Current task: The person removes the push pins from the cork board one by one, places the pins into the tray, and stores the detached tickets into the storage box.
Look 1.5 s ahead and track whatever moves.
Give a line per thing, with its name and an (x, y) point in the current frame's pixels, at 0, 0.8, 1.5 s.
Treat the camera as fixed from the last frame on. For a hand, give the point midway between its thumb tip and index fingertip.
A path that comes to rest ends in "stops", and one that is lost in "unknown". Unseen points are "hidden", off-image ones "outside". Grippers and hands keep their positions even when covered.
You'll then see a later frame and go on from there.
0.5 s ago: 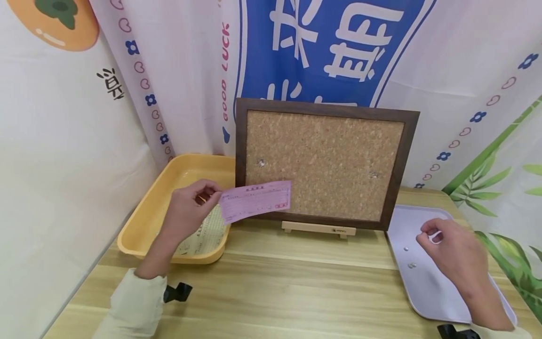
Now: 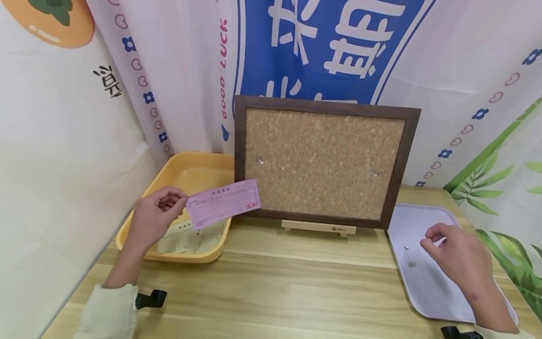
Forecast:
pink paper ticket: (224, 203) (200, 209) (195, 226)
left hand: (180, 199) (161, 205) (164, 210)

